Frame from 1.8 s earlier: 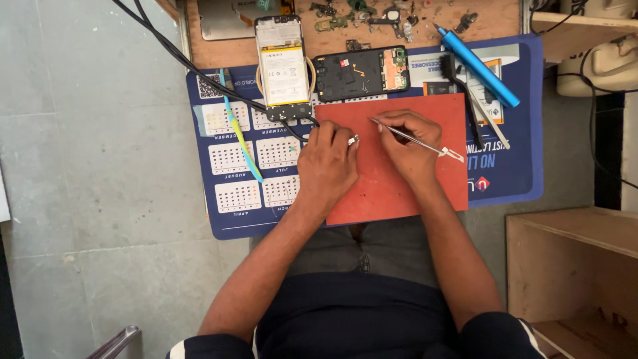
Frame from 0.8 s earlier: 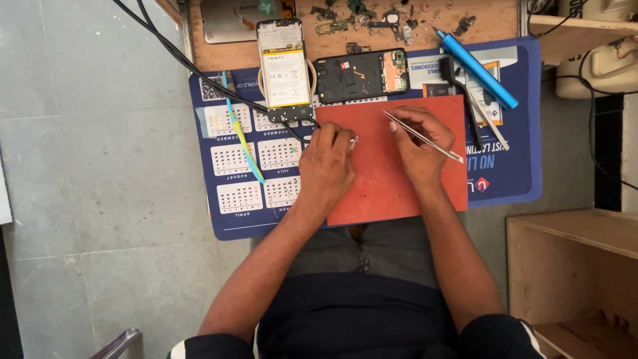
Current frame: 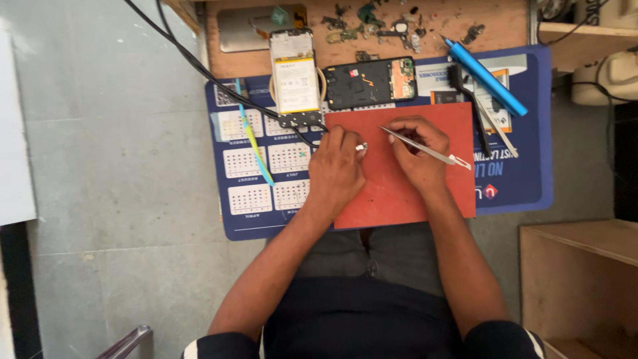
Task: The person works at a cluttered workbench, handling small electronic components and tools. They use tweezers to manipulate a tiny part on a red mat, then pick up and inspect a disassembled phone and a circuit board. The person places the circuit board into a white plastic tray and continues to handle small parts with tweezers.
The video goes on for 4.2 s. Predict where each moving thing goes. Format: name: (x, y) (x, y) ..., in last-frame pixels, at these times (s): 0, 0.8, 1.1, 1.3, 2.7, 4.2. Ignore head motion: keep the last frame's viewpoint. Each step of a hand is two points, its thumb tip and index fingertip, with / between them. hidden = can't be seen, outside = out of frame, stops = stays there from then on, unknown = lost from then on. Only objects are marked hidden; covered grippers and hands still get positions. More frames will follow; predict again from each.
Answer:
silver straight tweezers: (419, 147) (421, 141) (418, 133) (415, 125) stops
small circuit piece with white label: (361, 147) (380, 148) (368, 138) (375, 146) (355, 85) (356, 85)
left hand: (361, 152)/(359, 144) (372, 150)/(374, 132) (361, 137)/(359, 122) (362, 147)/(362, 135) (362, 143)/(355, 116) (362, 139)/(354, 110)
right hand: (390, 133)/(392, 123) (412, 158)/(417, 127) (382, 143)/(378, 125) (386, 148)/(386, 129) (362, 77)/(362, 68) (395, 14)/outside

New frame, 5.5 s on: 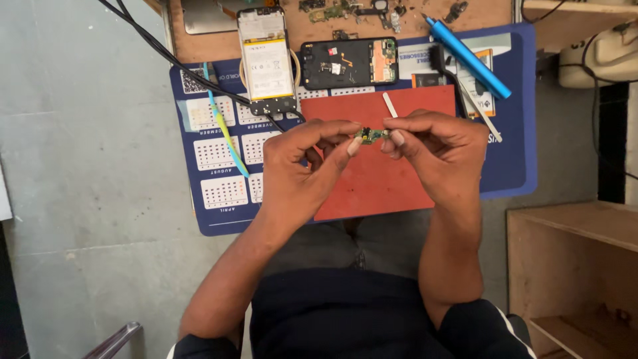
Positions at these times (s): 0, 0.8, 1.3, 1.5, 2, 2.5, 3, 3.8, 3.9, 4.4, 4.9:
green circuit board: (373, 135) (374, 143) (374, 148) (374, 150) (374, 155) (379, 157) (377, 155) (378, 155) (378, 155) (374, 159) (342, 158)
long steel tweezers: (478, 111) (478, 111) (478, 111) (478, 111) (478, 111) (478, 111) (478, 111) (478, 111) (478, 111) (478, 111) (467, 99)
left hand: (354, 147)/(354, 126) (356, 154)/(358, 134) (355, 158)/(356, 130) (355, 160)/(357, 134) (358, 162)/(358, 142) (362, 163)/(360, 149) (362, 163)/(360, 142) (365, 167)/(361, 139) (364, 167)/(361, 139) (359, 164)/(358, 145) (339, 164)/(340, 148)
right hand: (396, 130)/(391, 119) (392, 149)/(397, 132) (393, 151)/(401, 132) (393, 152)/(402, 133) (393, 154)/(400, 136) (394, 155)/(401, 140) (394, 155)/(402, 138) (397, 156)/(403, 136) (397, 155)/(402, 136) (384, 157)/(386, 140) (474, 104)/(482, 95)

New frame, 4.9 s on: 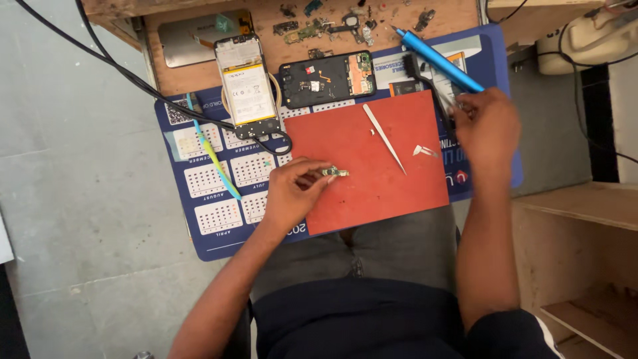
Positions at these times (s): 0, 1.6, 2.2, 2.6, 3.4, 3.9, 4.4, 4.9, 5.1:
green circuit board: (333, 173) (354, 150) (384, 145) (366, 180) (344, 182) stops
long steel tweezers: (449, 103) (370, 150) (406, 141) (397, 179) (364, 185) (370, 185) (367, 189) (364, 188) (359, 190)
silver-white circuit board holder tray: hidden hidden (301, 98) (340, 169) stops
right hand: (455, 108)/(462, 99) (364, 149)/(360, 139) (394, 147)/(393, 133) (383, 182)/(381, 168) (358, 189)/(356, 176) (365, 186)/(362, 176) (376, 190)/(363, 180) (358, 192)/(365, 184) (357, 193)/(362, 184)

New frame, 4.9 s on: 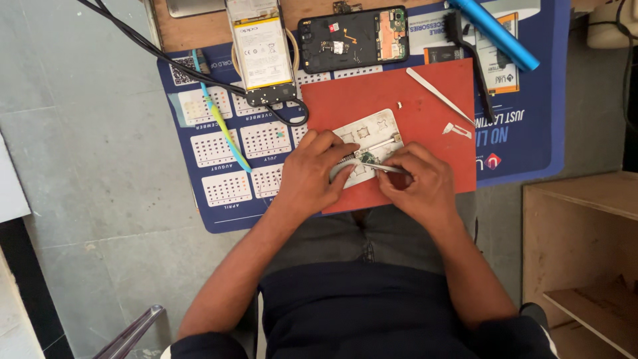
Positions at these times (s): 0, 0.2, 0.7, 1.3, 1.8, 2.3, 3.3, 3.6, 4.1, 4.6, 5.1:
green circuit board: (367, 158) (366, 160) (365, 159) (366, 169) (352, 168) (339, 183) (334, 185) stops
long steel tweezers: (386, 169) (379, 171) (381, 173) (382, 179) (366, 177) (347, 194) (342, 181) (338, 182) (340, 185) (338, 189) (337, 189)
left hand: (351, 167)/(356, 148) (353, 169)/(357, 148) (352, 167)/(356, 146) (335, 178)/(337, 154) (333, 201)/(333, 158) (329, 197)/(323, 139) (332, 191)/(313, 155) (331, 193)/(311, 157) (333, 194)/(312, 151) (333, 192)/(310, 160) (331, 191)/(308, 155)
right hand: (378, 172)/(386, 163) (376, 172)/(382, 163) (376, 174)/(379, 160) (379, 181)/(382, 169) (361, 181)/(361, 168) (357, 197)/(355, 184) (346, 185)/(345, 179) (349, 183)/(345, 176) (353, 184)/(345, 176) stops

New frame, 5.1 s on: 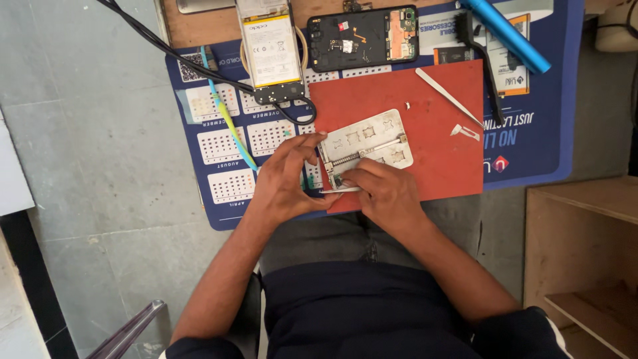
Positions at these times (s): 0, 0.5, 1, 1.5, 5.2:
long steel tweezers: (342, 189) (338, 190) (346, 192) (396, 163) hidden
left hand: (336, 191)/(314, 154) (333, 195)/(321, 148) (332, 202)/(325, 142) (343, 221)/(344, 177) outside
right hand: (362, 183)/(347, 177) (355, 180)/(343, 175) (366, 186)/(347, 169) (394, 169)/(393, 151) unknown

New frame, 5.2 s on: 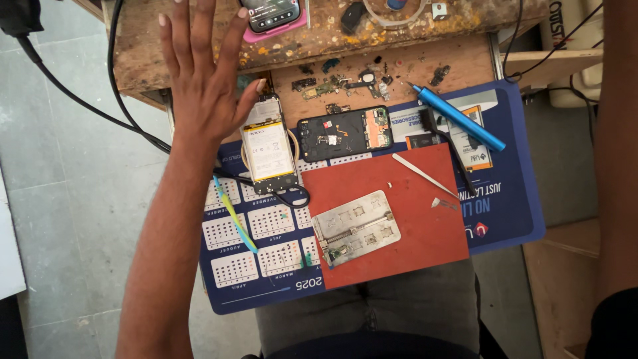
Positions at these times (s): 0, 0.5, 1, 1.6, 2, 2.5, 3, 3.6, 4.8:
long steel tweezers: hidden hidden hidden (407, 288) (396, 289) (391, 288) (392, 289) (391, 287) (378, 292)
left hand: (267, 74)/(242, 6) (268, 75)/(243, 7) (281, 112)/(251, 49) (344, 297)/(332, 262) (350, 300)/(339, 269) stops

